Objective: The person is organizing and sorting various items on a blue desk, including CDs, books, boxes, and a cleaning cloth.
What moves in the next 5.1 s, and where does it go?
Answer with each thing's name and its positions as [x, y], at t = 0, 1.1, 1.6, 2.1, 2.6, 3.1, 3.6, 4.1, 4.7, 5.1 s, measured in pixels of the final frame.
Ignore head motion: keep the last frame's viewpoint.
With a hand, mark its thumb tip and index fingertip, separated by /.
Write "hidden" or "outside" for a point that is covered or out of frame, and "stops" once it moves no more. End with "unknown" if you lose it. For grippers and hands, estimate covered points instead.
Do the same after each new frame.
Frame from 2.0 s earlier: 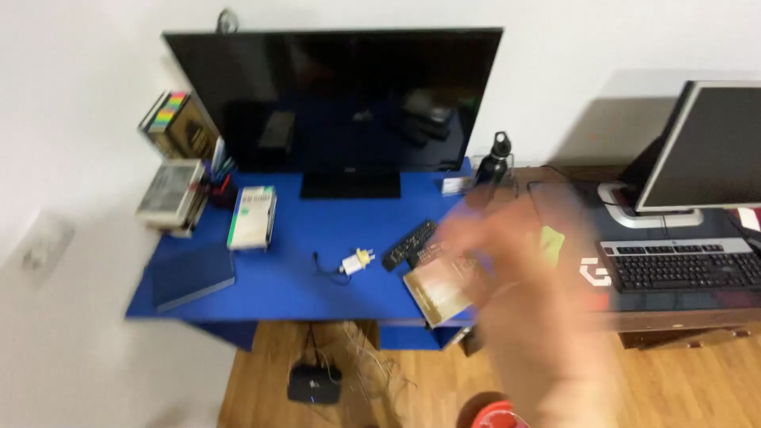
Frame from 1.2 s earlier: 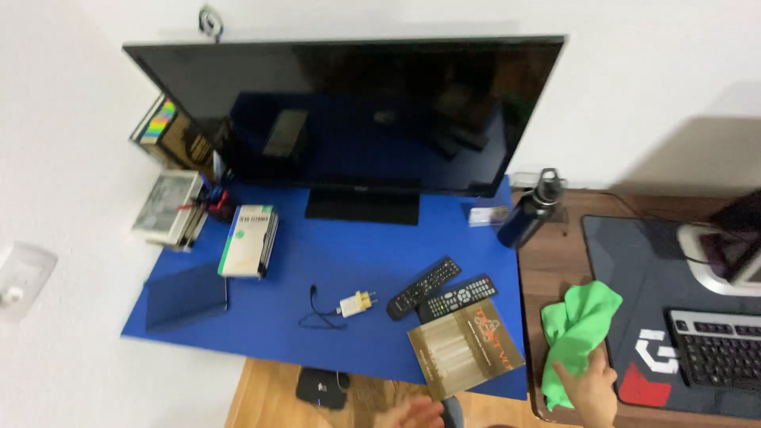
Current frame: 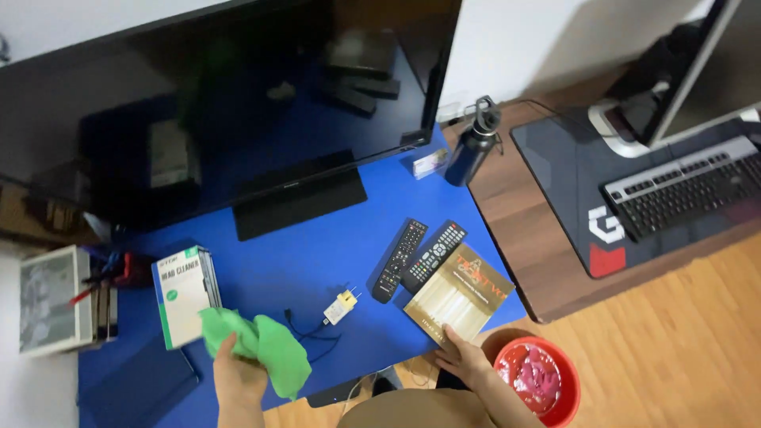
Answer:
green cleaning cloth: [262, 345] [264, 323] [264, 323] [264, 323] [264, 323] [264, 323] [264, 323] [264, 323] [255, 328] [280, 295]
books with brown-gold cover: [459, 297] [541, 208] [524, 208] stops
slim black remote: [400, 259] [400, 259] [405, 252] [405, 251] [480, 230] [560, 222] [547, 210] [541, 212] stops
black remote with light buttons: [434, 256] [434, 256] [429, 257] [450, 253] [562, 192] [562, 204] stops
left hand: [234, 336]/[240, 328] [400, 284]/[400, 282] [398, 278]/[385, 261] [396, 283]/[383, 264] [490, 265]/[466, 261] [546, 281]/[528, 268] [439, 305]/[435, 305] [303, 374]/[305, 369] [179, 384]/[187, 378] [165, 308]/[157, 320]
right hand: [445, 327]/[443, 332] [579, 220]/[582, 226] [427, 245]/[457, 243] [445, 270]/[468, 240] [555, 204]/[578, 191] [545, 231]/[538, 234] [541, 267]/[551, 241] [525, 264]/[516, 264] [268, 374]/[257, 323] [280, 296]/[271, 276]

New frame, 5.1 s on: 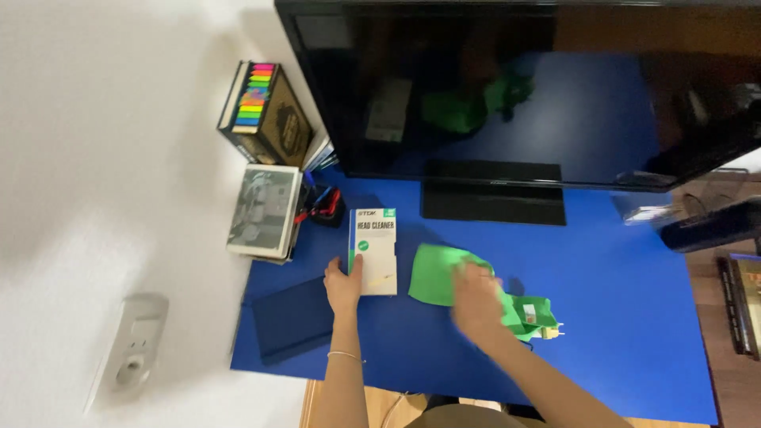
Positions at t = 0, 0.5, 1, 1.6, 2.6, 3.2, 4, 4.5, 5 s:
green cleaning cloth: [466, 289] [480, 318] stops
stack of cassette boxes with TDK head cleaner: [373, 251] [375, 253] [406, 280] [708, 368] outside outside stops
left hand: [359, 257]/[339, 262] [365, 250]/[351, 273] [397, 279]/[385, 289] [594, 332]/[590, 330] [722, 358]/[712, 363] [620, 359]/[620, 362] [384, 421]/[390, 412] outside outside
right hand: [465, 290]/[460, 267] [381, 265]/[387, 267] [423, 294]/[426, 287] [757, 407]/[705, 385] outside outside [665, 422]/[659, 420] outside unknown

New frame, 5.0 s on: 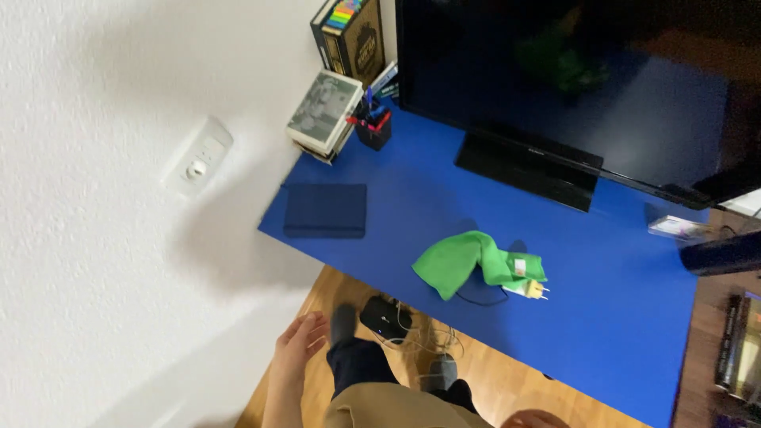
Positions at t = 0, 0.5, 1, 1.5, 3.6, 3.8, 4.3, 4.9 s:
dark blue notebook: [325, 210] [325, 210] [327, 212] [328, 227] hidden hidden hidden [670, 369]
black pen holder with pens: [372, 124] [372, 124] [372, 124] [372, 124] [746, 318] [740, 307] [750, 295] outside
left hand: [309, 315]/[321, 315] [304, 215]/[303, 213] [316, 203]/[302, 180] [313, 216]/[297, 205] unknown

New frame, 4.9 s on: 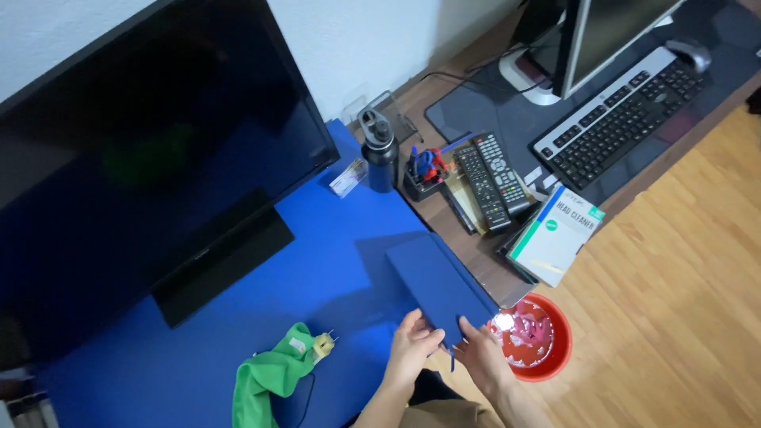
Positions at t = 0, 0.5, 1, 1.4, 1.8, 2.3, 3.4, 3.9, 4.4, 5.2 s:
dark blue notebook: [441, 287] [460, 252] [462, 225] [463, 221] [469, 216] stops
left hand: [442, 331]/[435, 316] [381, 348]/[383, 344] [370, 356]/[372, 353] [360, 364]/[363, 362] [280, 393]/[292, 387] outside outside outside outside outside
right hand: [461, 314]/[457, 308] [494, 288]/[484, 281] [480, 254]/[486, 264] [478, 249]/[484, 254] [492, 248]/[502, 263] [222, 402]/[232, 395] unknown

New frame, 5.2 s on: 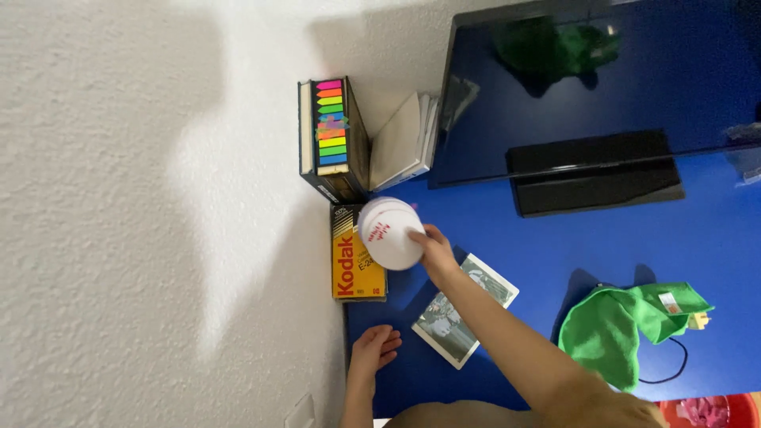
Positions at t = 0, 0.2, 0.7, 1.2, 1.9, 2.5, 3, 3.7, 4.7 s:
stack of CDs: [391, 233] [415, 258] [438, 341] [473, 380] [438, 388] [484, 410] [503, 417] [519, 416] [523, 402]
left hand: [389, 326]/[393, 328] [386, 305]/[404, 312] [389, 315]/[438, 291] [425, 373]/[487, 322] [395, 363]/[455, 341] [441, 361]/[482, 351] [443, 366]/[506, 356] [465, 355]/[519, 355] [466, 341]/[517, 340]
right hand: [411, 233]/[414, 233] [437, 259]/[435, 254] [461, 345]/[453, 319] [489, 378]/[482, 370] outside/[507, 403] outside/[488, 359] outside/[522, 329] outside/[526, 326] outside/[550, 323]

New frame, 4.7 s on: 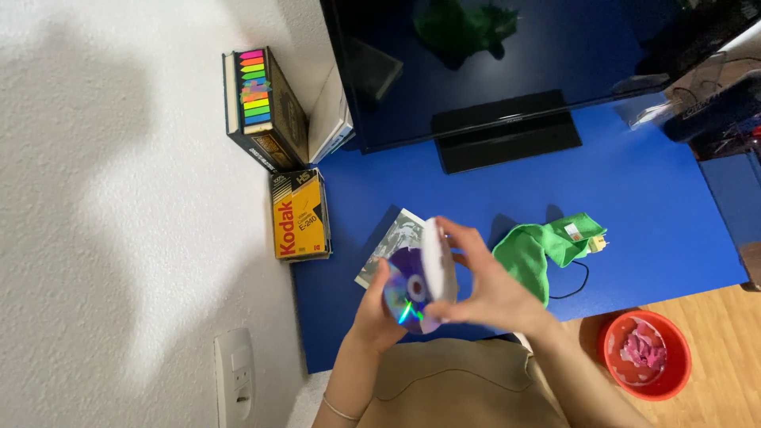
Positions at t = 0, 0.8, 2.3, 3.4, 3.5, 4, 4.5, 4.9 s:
stack of CDs: [419, 285] [415, 284] [440, 280] [418, 271] [420, 271] [423, 276] [436, 271] [422, 292]
left hand: [382, 257]/[428, 254] [370, 256]/[430, 253] [454, 290]/[417, 239] [415, 253]/[421, 238] [417, 253]/[419, 240] [365, 255]/[420, 246] [372, 251]/[420, 240] [374, 259]/[427, 250]
right hand: [425, 320]/[438, 220] [427, 333]/[427, 231] [458, 341]/[432, 221] [420, 317]/[414, 229] [423, 317]/[415, 229] [457, 294]/[440, 215] [473, 292]/[453, 210] [444, 306]/[434, 212]

